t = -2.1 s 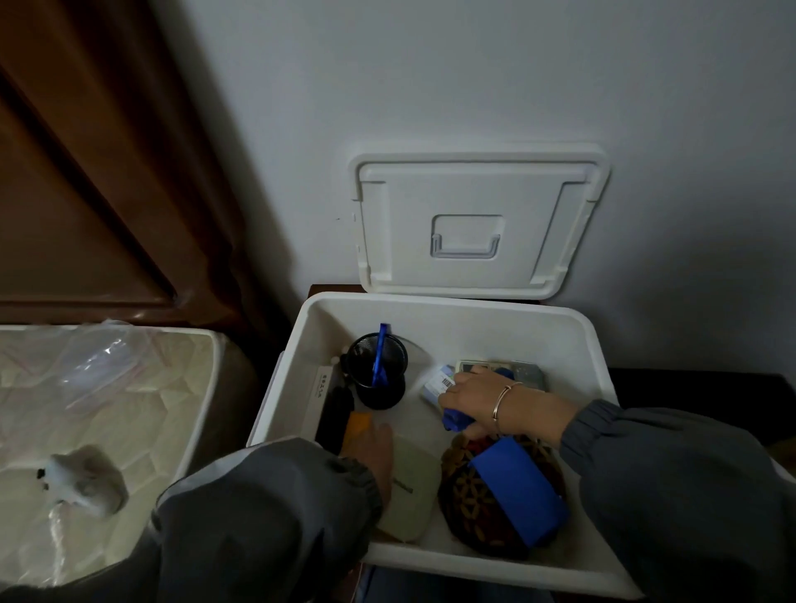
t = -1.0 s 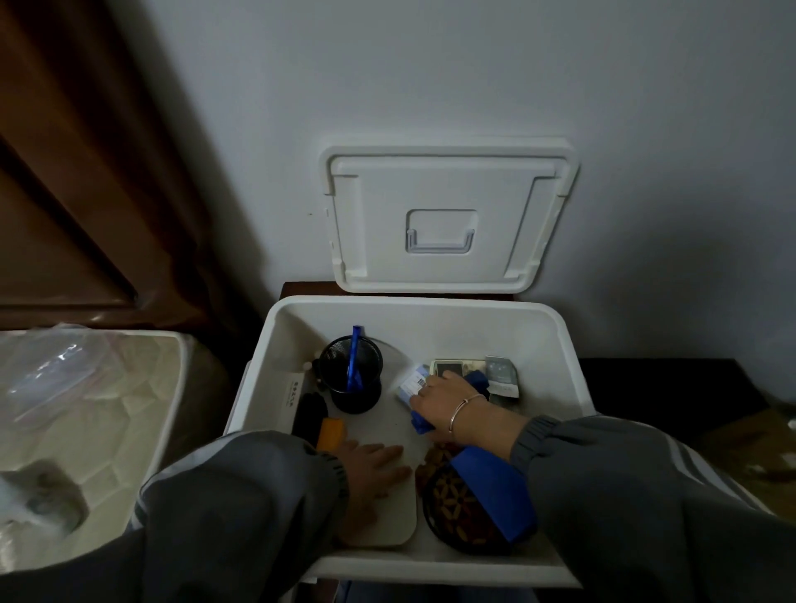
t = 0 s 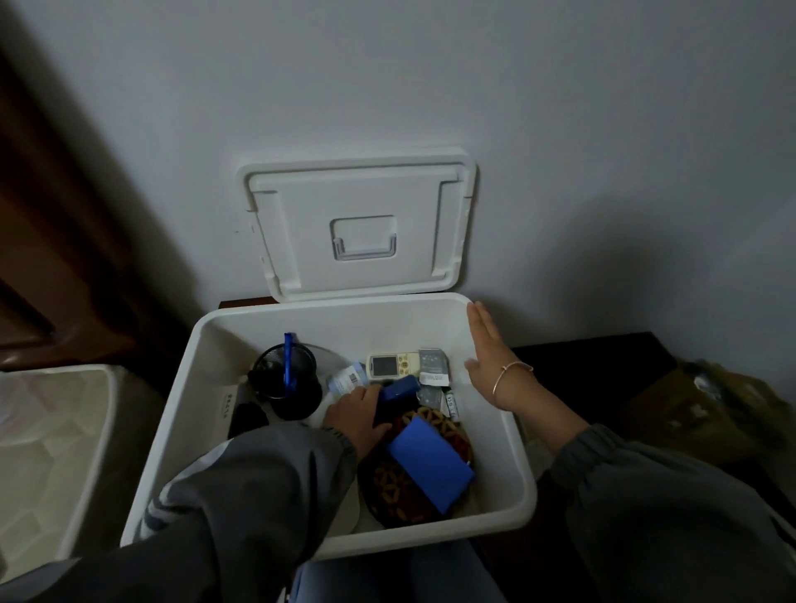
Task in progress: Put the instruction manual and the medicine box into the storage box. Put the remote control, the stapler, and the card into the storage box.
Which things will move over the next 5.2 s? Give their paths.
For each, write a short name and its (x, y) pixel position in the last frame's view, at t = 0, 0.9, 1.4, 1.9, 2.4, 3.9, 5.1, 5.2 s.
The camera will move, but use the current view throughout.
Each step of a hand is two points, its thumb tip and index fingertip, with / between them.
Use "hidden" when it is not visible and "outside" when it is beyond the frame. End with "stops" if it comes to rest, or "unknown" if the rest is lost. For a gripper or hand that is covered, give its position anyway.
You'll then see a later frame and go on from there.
cream remote control: (400, 364) (400, 364) (407, 366) (414, 362) (330, 349) (282, 414) (238, 422) (237, 422)
blue stapler: (399, 392) (389, 398) (382, 402) (372, 408) (360, 416) (320, 412) (279, 428) (278, 427)
light blue card box: (348, 379) (348, 379) (348, 379) (348, 379) (348, 379) (348, 379) (345, 397) (345, 398)
left hand: (392, 420)/(381, 383) (368, 418)/(363, 392) (405, 372)/(378, 350) (403, 366)/(387, 351) (320, 366)/(337, 367) (316, 394)/(322, 386) (266, 417)/(270, 396) (268, 415)/(269, 398)
right hand: (472, 361)/(471, 299) (471, 357)/(471, 300) (470, 358)/(471, 300) (471, 357)/(471, 299) (471, 358)/(474, 306) (308, 442)/(338, 426) (352, 411)/(348, 386) (354, 405)/(345, 384)

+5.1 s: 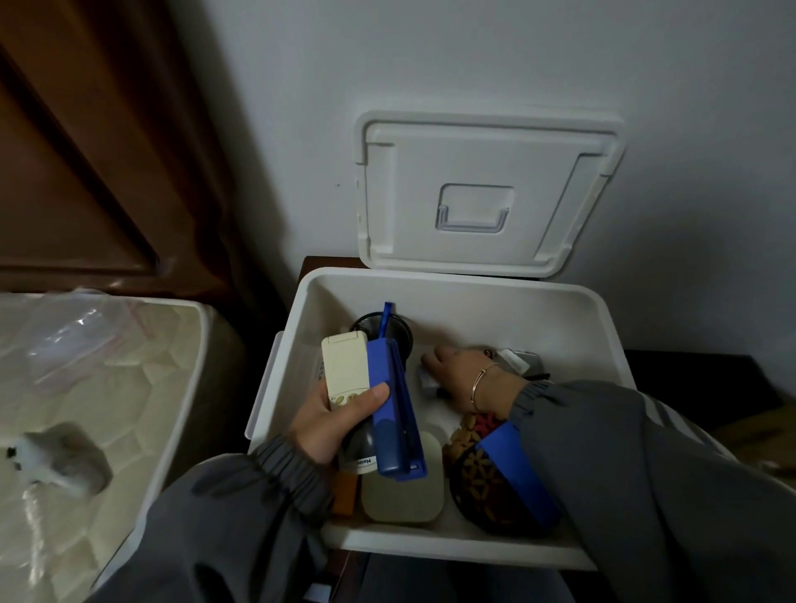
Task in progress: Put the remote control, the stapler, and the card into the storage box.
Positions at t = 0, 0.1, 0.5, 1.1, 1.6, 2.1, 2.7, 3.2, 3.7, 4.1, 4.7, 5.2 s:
cream remote control: (350, 393) (348, 393) (358, 393) (442, 348) (430, 353) (430, 353) (423, 358) (416, 356) stops
blue stapler: (393, 408) (392, 406) (397, 415) (468, 376) (443, 391) (445, 388) (446, 384) (444, 360) stops
light blue card box: (430, 377) (430, 378) (480, 317) (566, 281) (564, 277) (559, 280) (555, 281) (555, 282) (544, 299) (488, 346) (609, 304) (617, 308)
black comb: hidden hidden (489, 334) (559, 301) (559, 296) (554, 299) (551, 300) (551, 301) (552, 370) (540, 410) (605, 391) (602, 385)
black and gold battery: hidden hidden hidden hidden hidden hidden hidden hidden (542, 291) (486, 354) (451, 369) hidden
left hand: (386, 396)/(382, 371) (386, 393)/(382, 372) (397, 398)/(391, 379) (481, 372)/(429, 354) (454, 369)/(414, 350) (445, 370)/(438, 338) (447, 375)/(433, 360) (452, 375)/(434, 367) (486, 319)/(479, 322) (482, 327)/(443, 334) (454, 349)/(447, 355) (535, 379)/(523, 379)
right hand: (436, 392)/(433, 366) (438, 387)/(431, 362) (484, 342)/(470, 303) (540, 296)/(563, 264) (541, 297)/(562, 263) (540, 300)/(557, 267) (535, 302)/(552, 268) (534, 302)/(551, 269) (519, 303)/(513, 298) (470, 377)/(471, 371) (582, 306)/(576, 304) (592, 309)/(603, 308)

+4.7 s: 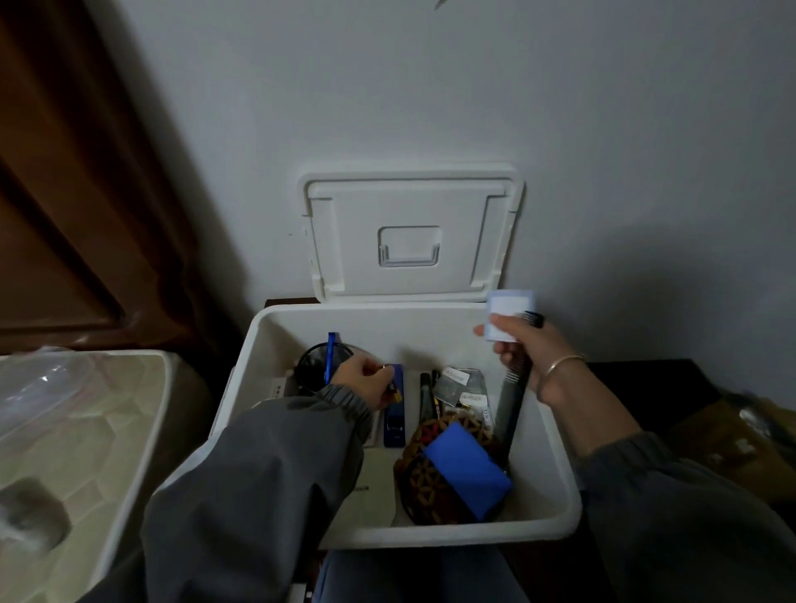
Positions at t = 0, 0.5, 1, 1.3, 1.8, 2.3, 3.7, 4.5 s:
light blue card box: (510, 315) (522, 314) (526, 313) (527, 311) (530, 309) (509, 322) (392, 366) (384, 395)
black comb: (514, 388) (512, 386) (511, 384) (512, 383) (513, 381) (510, 391) (425, 435) (488, 411)
gray packets with white labels: (456, 387) (456, 387) (469, 383) (474, 383) (476, 363) (354, 384) (279, 453) (285, 453)
left hand: (391, 366)/(386, 372) (474, 391)/(466, 392) (464, 379)/(454, 362) (470, 377)/(462, 376) (476, 358)/(469, 356) (352, 368)/(365, 367) (281, 433)/(286, 426) (287, 434)/(292, 426)
right hand: (487, 318)/(484, 318) (499, 320)/(508, 319) (504, 320)/(512, 314) (505, 318)/(513, 313) (508, 315)/(519, 311) (495, 320)/(500, 325) (390, 371)/(395, 377) (394, 395)/(407, 399)

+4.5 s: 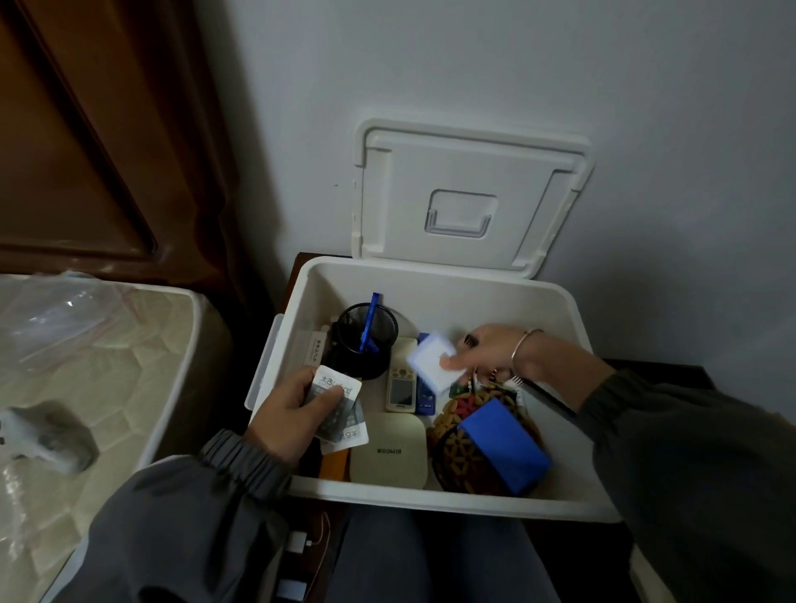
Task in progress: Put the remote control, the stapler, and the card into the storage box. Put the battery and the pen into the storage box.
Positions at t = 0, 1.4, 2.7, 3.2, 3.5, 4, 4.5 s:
light blue card box: (435, 362) (403, 415) stops
black comb: (537, 392) (411, 487) (414, 500) stops
gray packets with white labels: (337, 408) (359, 405) (369, 413) (372, 419) (406, 434) (454, 435) (510, 436)
dark green marker pen: (464, 369) (464, 369) (457, 360) (530, 315) (558, 297) (557, 297) (570, 293)
left hand: (337, 388)/(343, 381) (364, 390)/(373, 377) (370, 401)/(375, 386) (379, 409)/(384, 392) (420, 425)/(429, 408) (466, 412)/(463, 393) (520, 428)/(528, 404)
right hand: (442, 364)/(454, 369) (472, 469)/(458, 461) (450, 360)/(467, 362) (516, 327)/(513, 331) (540, 302)/(537, 295) (541, 300)/(539, 295) (549, 298)/(547, 290)

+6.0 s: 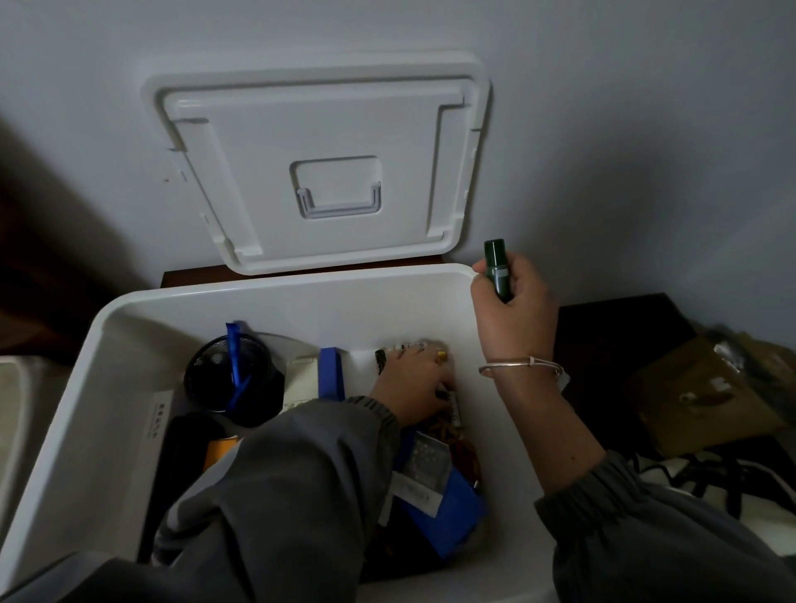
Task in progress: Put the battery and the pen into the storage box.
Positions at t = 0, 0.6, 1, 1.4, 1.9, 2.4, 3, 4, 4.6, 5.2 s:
dark green marker pen: (499, 270) (496, 270) (494, 271) (495, 271) (496, 271) (494, 271) (492, 270) (466, 269) stops
black and gold battery: (435, 356) hidden hidden hidden hidden (417, 355) stops
black and gold battery: (381, 361) (377, 356) (342, 369) stops
left hand: (452, 397)/(450, 381) (453, 386)/(441, 370) (461, 412)/(446, 369) (448, 367)/(444, 348) (458, 391)/(446, 357) (426, 353)/(403, 366) (407, 366)/(404, 353) (403, 364)/(401, 365) (397, 353)/(388, 339) (384, 342)/(379, 341)
right hand: (481, 276)/(475, 269) (479, 277)/(475, 269) (478, 278)/(473, 268) (479, 279)/(472, 270) (480, 279)/(474, 271) (479, 277)/(472, 270) (479, 278)/(472, 270) (456, 276)/(449, 266) stops

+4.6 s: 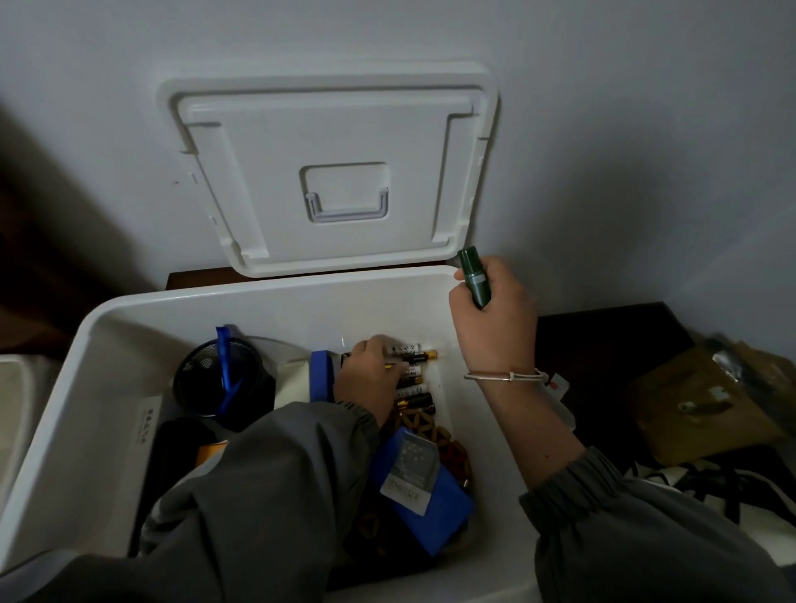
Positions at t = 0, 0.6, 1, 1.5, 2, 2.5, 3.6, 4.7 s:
left hand: (402, 357)/(392, 344) (389, 346)/(383, 345) (396, 343)/(394, 344) (397, 362)/(399, 387) (402, 374)/(398, 386) (347, 358)/(340, 356) (417, 354)/(423, 337) (411, 363)/(421, 344)

